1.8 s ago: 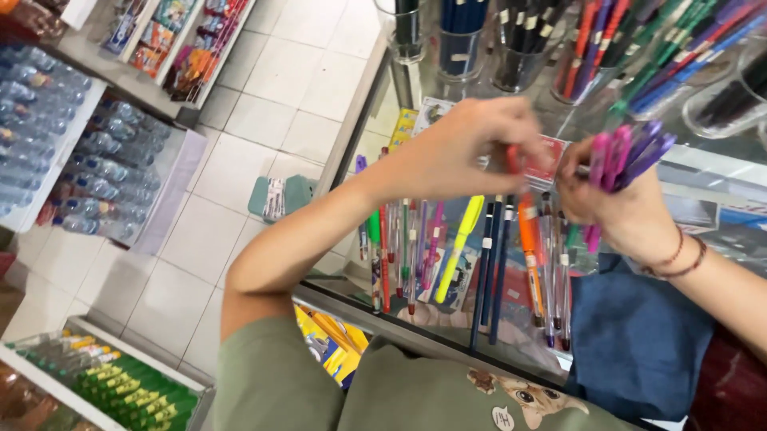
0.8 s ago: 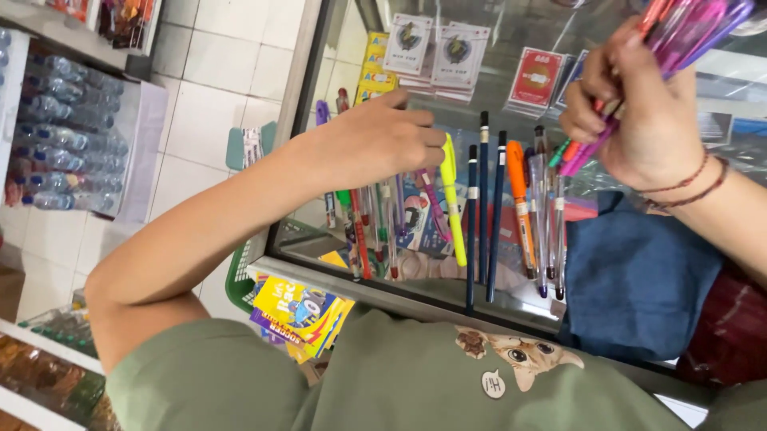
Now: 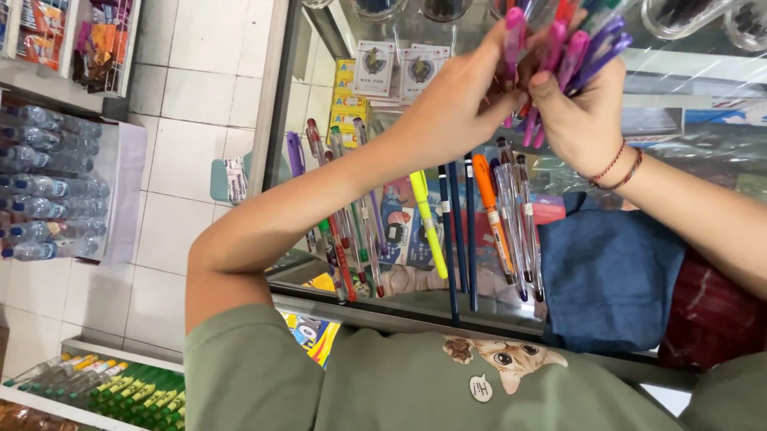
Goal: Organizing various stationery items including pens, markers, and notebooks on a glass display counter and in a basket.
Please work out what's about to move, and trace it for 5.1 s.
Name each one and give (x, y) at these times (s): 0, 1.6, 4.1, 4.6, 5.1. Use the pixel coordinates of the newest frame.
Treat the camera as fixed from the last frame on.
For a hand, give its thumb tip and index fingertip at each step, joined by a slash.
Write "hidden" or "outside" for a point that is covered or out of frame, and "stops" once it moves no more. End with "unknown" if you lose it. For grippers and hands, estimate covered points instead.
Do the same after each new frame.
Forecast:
bunch of pink and purple pens: (566, 69) (413, 1) hidden (524, 18) (524, 18)
left hand: (520, 100)/(525, 27) outside/(444, 13) unknown

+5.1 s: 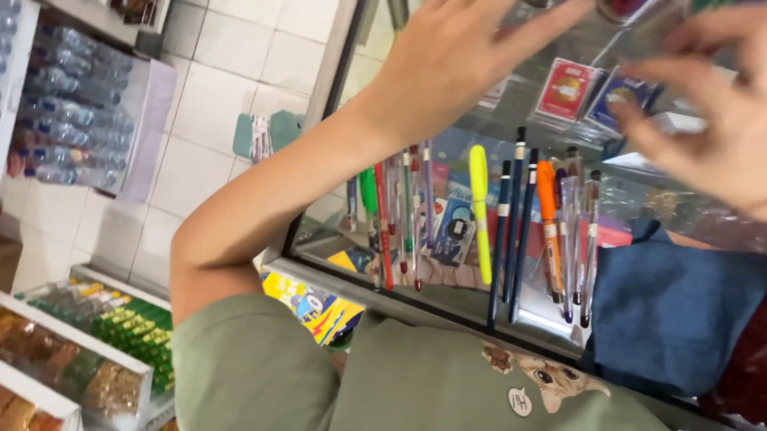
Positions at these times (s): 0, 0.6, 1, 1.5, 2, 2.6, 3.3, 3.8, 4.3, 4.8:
yellow highlighter: (481, 214) (481, 214) (481, 214) (435, 169) (441, 163) (579, 158) (534, 150) stops
purple-capped patterned pen: (352, 198) (331, 149) (317, 137) (324, 172) (337, 165) (341, 152) (334, 130) (320, 119) stops
green-capped patterned pen: (370, 215) (370, 215) (370, 215) (370, 215) (370, 215) (370, 215) (346, 137) (333, 113) stops
right hand: (626, 100)/(632, 60) (427, 115)/(385, 80) (423, 119)/(389, 88) (429, 165)/(476, 144) (449, 163)/(477, 158) (591, 146)/(627, 150) (608, 284)/(615, 279) (501, 308)/(493, 301) (519, 326)/(510, 319) (549, 336)/(535, 322)

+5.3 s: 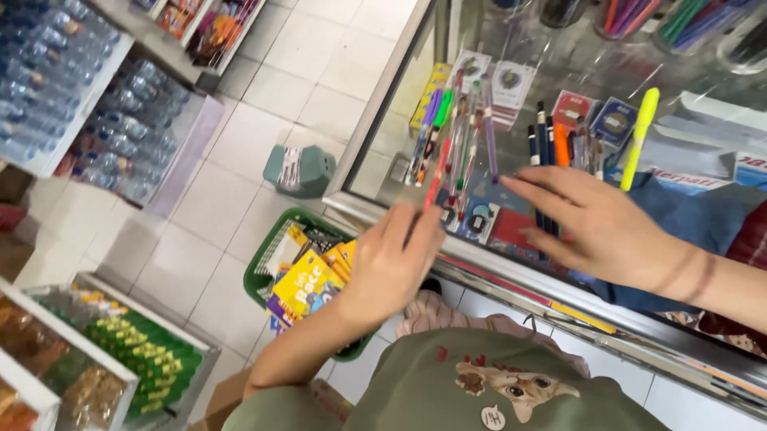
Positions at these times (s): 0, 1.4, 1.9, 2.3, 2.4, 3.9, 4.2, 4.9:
green-capped patterned pen: (434, 136) (434, 136) (434, 136) (447, 137) (531, 174) stops
left hand: (435, 231)/(435, 209) (461, 128)/(464, 95) (459, 128)/(459, 99) (465, 125)/(469, 100) (464, 126)/(463, 97) (562, 242)/(564, 220) unknown

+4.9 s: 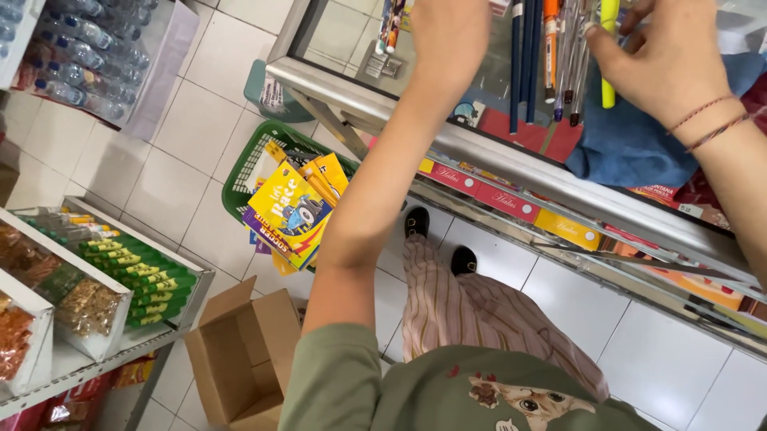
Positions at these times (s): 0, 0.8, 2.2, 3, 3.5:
translucent lilac pen: hidden hidden (647, 98) (742, 74) (750, 97)
clear pen with green cap: hidden hidden hidden (701, 87) (735, 95)
clear pen with red cap: hidden (624, 62) outside stops
left hand: (481, 1)/(475, 1) outside (554, 77)/(558, 41) (448, 36)/(430, 40) (490, 91)/(451, 85)
right hand: (594, 37)/(633, 35) (613, 68)/(593, 63) (700, 48)/(630, 51) (725, 49)/(686, 66) outside/(766, 57)

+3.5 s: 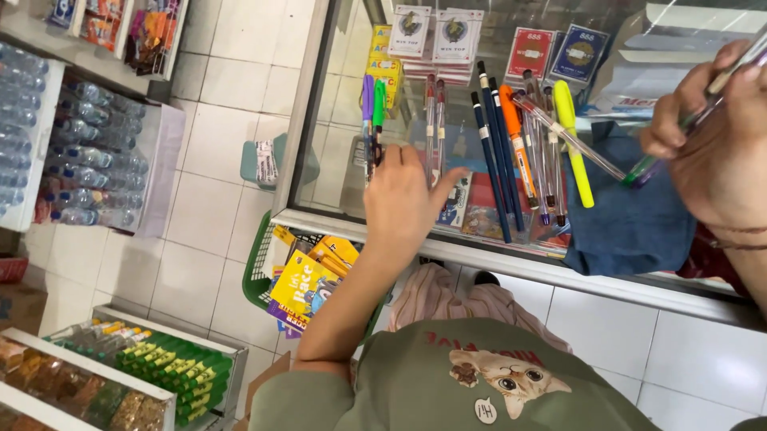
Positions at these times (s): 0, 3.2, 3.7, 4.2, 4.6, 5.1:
clear pen with red cap: (573, 139) (573, 139) (573, 139) (573, 139) (558, 151) (546, 160)
clear pen with red cap: (430, 129) (395, 104) (396, 93) (445, 111) (470, 158) (423, 186)
clear pen with red cap: (440, 134) (429, 141) (417, 141) (456, 150) (456, 178) (414, 185)
left hand: (456, 168)/(418, 167) (399, 166)/(410, 142) (397, 144)/(409, 140) (441, 162)/(457, 148) (469, 200)/(481, 179) (436, 200)/(445, 192)

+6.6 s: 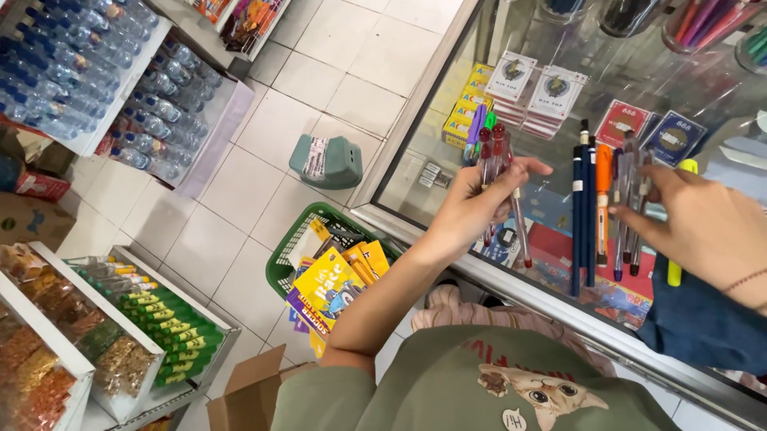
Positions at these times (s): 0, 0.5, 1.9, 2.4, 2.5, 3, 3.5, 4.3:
clear pen with red cap: (515, 201) (508, 206) (547, 149) (520, 140) (517, 141) (531, 146) (512, 162) (524, 159)
clear pen with red cap: (485, 182) (482, 182) (523, 131) (497, 131) (498, 133) (518, 136) (496, 144) (509, 144)
clear pen with red cap: (497, 177) (494, 179) (535, 128) (509, 133) (510, 137) (524, 150) (489, 162) (505, 158)
clear pen with black cap: (641, 213) (640, 183) (633, 119) (562, 114) (559, 120) (552, 141) (529, 151) (543, 149)
clear pen with black cap: (628, 198) (624, 176) (604, 147) (538, 142) (537, 144) (543, 135) (518, 143) (531, 144)
clear pen with dark purple cap: (620, 215) (620, 215) (620, 215) (620, 215) (620, 215) (620, 215) (621, 193) (566, 148)
left hand: (522, 169)/(545, 174) (515, 172)/(537, 180) (564, 136)/(583, 122) (537, 139)/(549, 130) (536, 141)/(549, 127) (570, 156)/(560, 126) (537, 149)/(531, 127) (553, 152)/(545, 133)
right hand: (620, 213)/(648, 177) (610, 197)/(646, 137) (583, 157)/(585, 134) (526, 184)/(562, 117) (520, 189)/(556, 114) (513, 196)/(515, 140) (619, 161)/(645, 148) (562, 167)/(563, 145)

